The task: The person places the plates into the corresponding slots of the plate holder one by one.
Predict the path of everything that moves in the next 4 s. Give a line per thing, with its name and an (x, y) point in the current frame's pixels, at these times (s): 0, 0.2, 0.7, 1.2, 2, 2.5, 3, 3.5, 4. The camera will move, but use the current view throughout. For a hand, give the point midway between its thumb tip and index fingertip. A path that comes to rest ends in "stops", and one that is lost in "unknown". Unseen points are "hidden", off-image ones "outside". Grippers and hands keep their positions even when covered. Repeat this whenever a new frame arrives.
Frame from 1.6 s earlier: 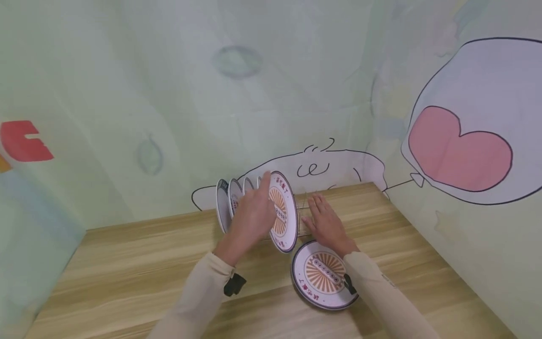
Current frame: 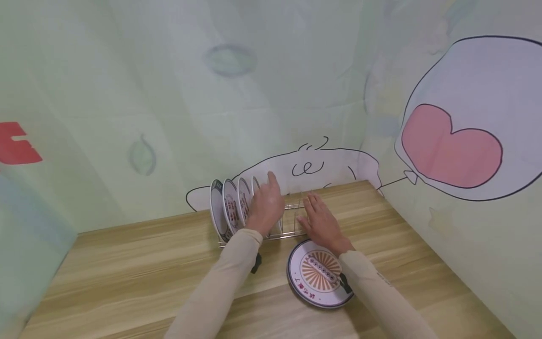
left hand: (263, 183) (264, 186) (266, 187) (266, 186) (260, 187) (265, 186) (283, 248) (292, 260) (285, 251)

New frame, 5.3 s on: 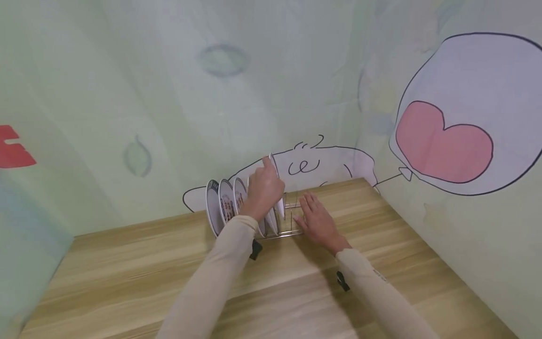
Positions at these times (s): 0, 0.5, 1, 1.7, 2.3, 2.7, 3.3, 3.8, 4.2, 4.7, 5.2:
white plate with orange sunburst: (278, 186) (281, 191) (282, 195) (286, 199) (288, 200) (287, 202) (282, 204) (267, 204) stops
left hand: (262, 171) (267, 175) (269, 178) (274, 183) (275, 184) (272, 184) (270, 188) (274, 195) (234, 197) (217, 191) (212, 195)

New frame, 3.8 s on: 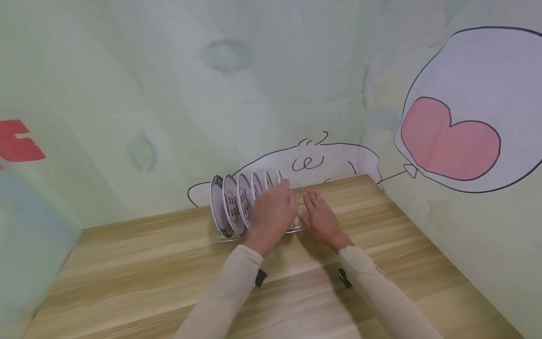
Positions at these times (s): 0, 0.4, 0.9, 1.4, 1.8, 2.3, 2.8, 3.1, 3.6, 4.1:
white plate with orange sunburst: (269, 185) (269, 185) (269, 185) (269, 185) (269, 185) (269, 185) (269, 185) (269, 185) (234, 207) (232, 211)
white plate with orange sunburst: (281, 183) (281, 183) (281, 183) (281, 183) (281, 183) (281, 183) (281, 183) (281, 183) (241, 205) (240, 212)
metal wire plate rack: (258, 221) (258, 221) (258, 221) (258, 221) (258, 221) (258, 221) (236, 225) (237, 225) (239, 226) (237, 230)
left hand: (278, 191) (239, 192) (222, 186) (217, 190) (205, 194) (196, 197) (200, 198) (200, 198) (196, 197) (192, 194)
right hand: (292, 203) (291, 203) (292, 203) (287, 203) (277, 204) (268, 202) (264, 195) (264, 196) (266, 199) (267, 206)

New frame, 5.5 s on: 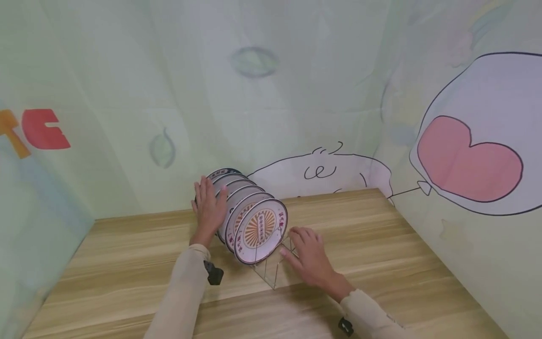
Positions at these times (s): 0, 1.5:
left hand: (207, 182) (228, 199)
right hand: (274, 238) (248, 256)

